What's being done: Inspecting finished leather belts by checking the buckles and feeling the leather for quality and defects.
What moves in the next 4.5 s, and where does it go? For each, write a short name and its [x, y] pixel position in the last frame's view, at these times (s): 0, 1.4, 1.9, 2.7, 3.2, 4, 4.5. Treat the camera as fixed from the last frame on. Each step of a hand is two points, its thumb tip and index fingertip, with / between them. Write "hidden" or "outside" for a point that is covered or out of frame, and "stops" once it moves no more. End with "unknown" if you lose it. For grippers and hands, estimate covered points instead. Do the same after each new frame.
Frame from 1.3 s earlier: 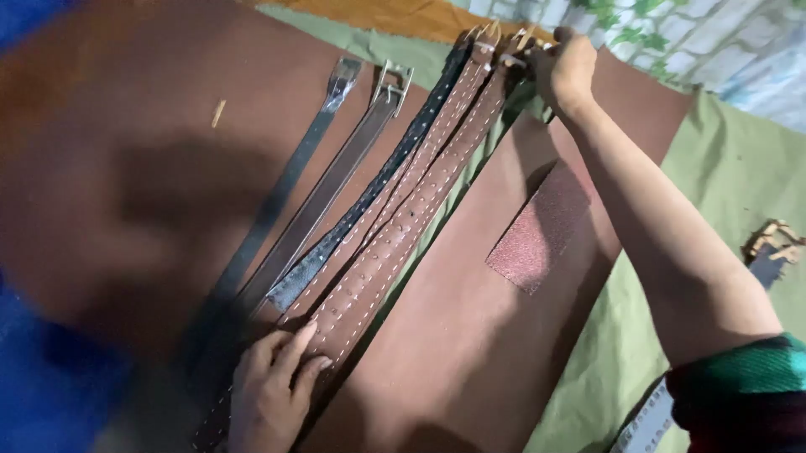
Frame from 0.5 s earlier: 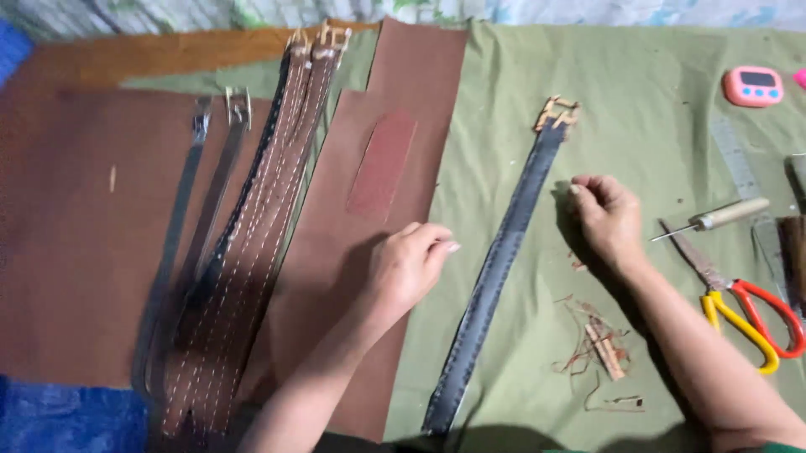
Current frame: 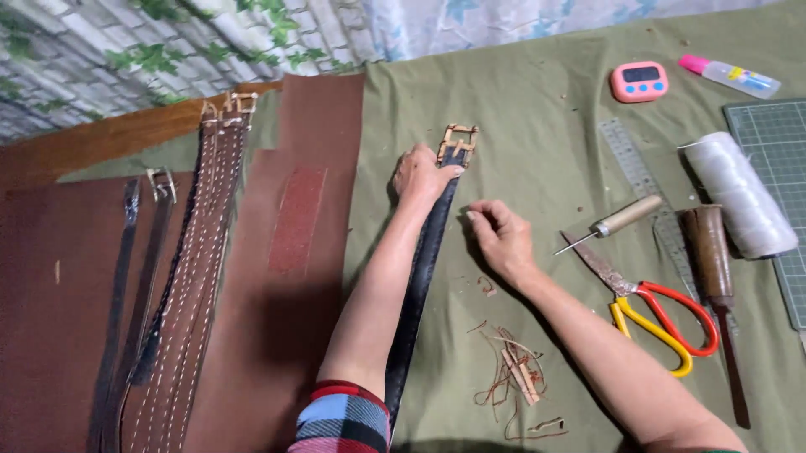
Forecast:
black stitched belt with wooden buckle: [419, 279] [430, 280] [430, 277] [431, 284] [437, 300] [435, 300] [436, 310]
left hand: [460, 170]/[436, 161] [472, 173]/[466, 170] [479, 174]/[472, 170] [483, 179]/[473, 173] [481, 190]/[474, 189] [477, 189]/[472, 187] [484, 191]/[482, 190]
right hand: [473, 214]/[472, 207] [481, 163]/[476, 166] [483, 159]/[482, 160] [481, 159]/[486, 174] [474, 159]/[478, 173] [470, 164]/[474, 179] [492, 160]/[497, 179]

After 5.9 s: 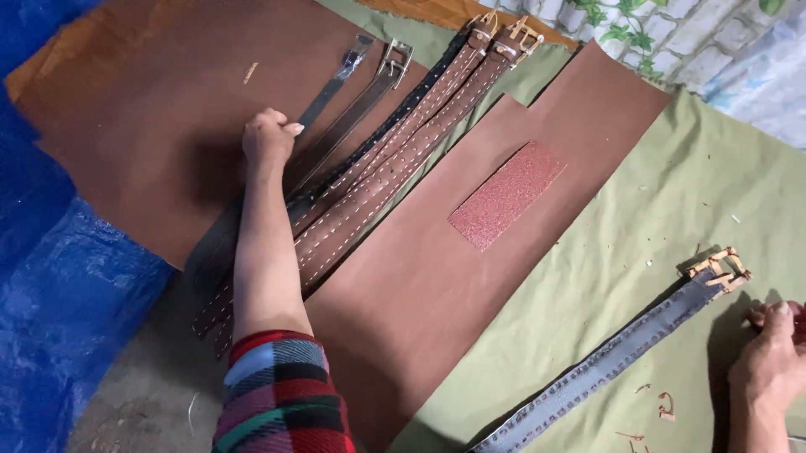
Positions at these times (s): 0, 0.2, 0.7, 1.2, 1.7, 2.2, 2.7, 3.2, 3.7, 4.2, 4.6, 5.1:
thin dark belt with plastic-wrapped buckle: [302, 123] [292, 130] [281, 112] [706, 424] [714, 372] [691, 407] [671, 440] [681, 443] [682, 434] [673, 419] [698, 425] [745, 434]
left hand: [297, 125]/[286, 123] [310, 129]/[287, 126] [288, 51]/[289, 58] [712, 366]/[723, 360] [691, 344]/[685, 340] [700, 327]/[698, 291] [711, 327]/[699, 329] [695, 350]/[713, 323] [690, 330]/[701, 318] [679, 314]/[680, 293] [690, 337]/[682, 298] [679, 271]/[671, 240]
right hand: [785, 311]/[776, 308] [780, 308]/[794, 297] outside [765, 377]/[767, 326] [762, 315]/[775, 304] [667, 313]/[661, 318] [755, 320]/[720, 302] [789, 316]/[757, 315] [754, 314]/[741, 307] [711, 319]/[721, 287] [708, 321]/[702, 305] [689, 331]/[670, 319]

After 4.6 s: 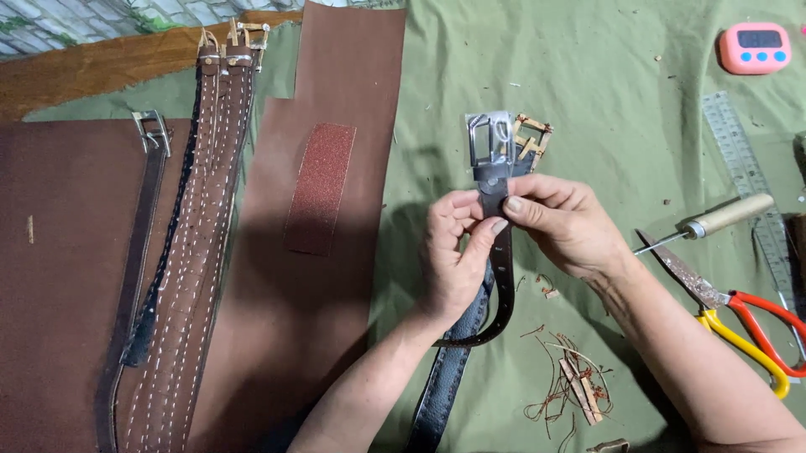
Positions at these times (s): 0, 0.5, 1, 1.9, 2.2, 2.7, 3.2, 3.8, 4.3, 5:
thin dark belt with plastic-wrapped buckle: [502, 315] [507, 313] [510, 318] [514, 324] [518, 331] [520, 337] [524, 339] [524, 342] [523, 336] [519, 323]
left hand: [500, 223]/[473, 194] [424, 184]/[428, 151] [426, 185]/[433, 174] [432, 183]/[445, 181] [419, 192]/[448, 187] [409, 212]/[451, 213] [414, 208]/[456, 207] [410, 217]/[451, 221] [438, 216]/[457, 206] [446, 196]/[447, 207]
right hand: [502, 201]/[493, 188] [482, 224]/[466, 222] [483, 226]/[467, 221] [483, 234]/[471, 236] [482, 230]/[472, 244] [485, 246]/[481, 261] [486, 243]/[481, 262] [488, 251]/[483, 270] [493, 242]/[485, 256] [483, 234]/[481, 255]

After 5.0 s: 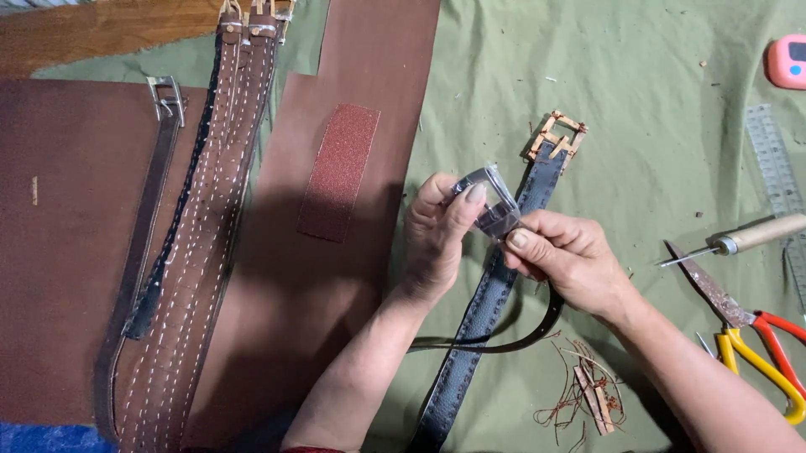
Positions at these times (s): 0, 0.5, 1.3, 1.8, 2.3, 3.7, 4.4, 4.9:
thin dark belt with plastic-wrapped buckle: [542, 330] [540, 329] [536, 323] [522, 294] [524, 237] [522, 235] [529, 239] [549, 317]
left hand: [475, 192]/[474, 203] [471, 186]/[477, 191] [490, 193]/[497, 185] [544, 217]/[534, 197] [535, 243]/[532, 230] [523, 241]/[529, 234] [531, 255]/[537, 255] [546, 360]/[564, 353]
right hand: [510, 234]/[505, 255] [504, 233]/[500, 254] [521, 208]/[506, 222] [539, 195]/[533, 187] [541, 191]/[537, 192] [592, 143]/[591, 164] [557, 165]/[559, 181] [581, 154]/[596, 176]

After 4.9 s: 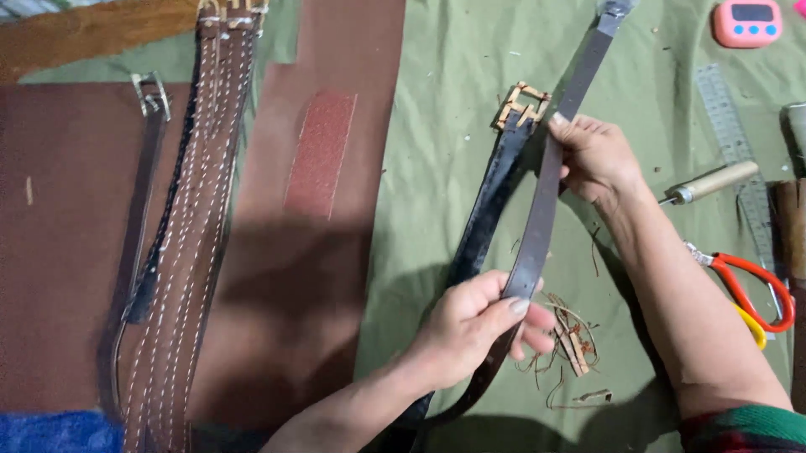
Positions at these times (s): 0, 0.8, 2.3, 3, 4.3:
thin dark belt with plastic-wrapped buckle: [526, 271] [534, 253] [554, 182] [566, 178] [546, 203]
left hand: [522, 303]/[539, 296] [536, 313]/[540, 309] [522, 247]/[528, 248] [534, 229]/[534, 247] [518, 292]/[533, 277]
right hand: [549, 119]/[564, 139] [542, 190]/[546, 206] [527, 194]/[523, 199] [539, 179]/[523, 206] [529, 217]/[529, 194]

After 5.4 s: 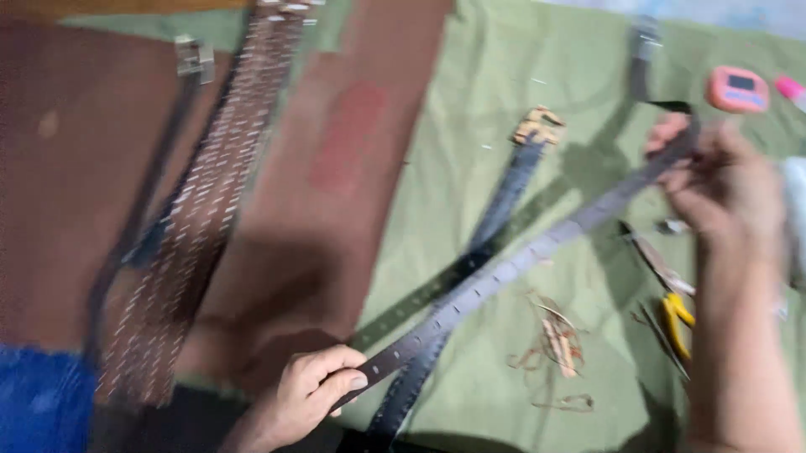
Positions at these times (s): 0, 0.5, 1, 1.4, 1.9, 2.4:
thin dark belt with plastic-wrapped buckle: [535, 252] [368, 167] [207, 198] [225, 218] [201, 231] [184, 214]
left hand: [361, 377]/[364, 384] [165, 374]/[190, 359] [103, 358]/[116, 337] [126, 409]/[136, 394] [52, 425]/[67, 410] [53, 362]/[63, 350]

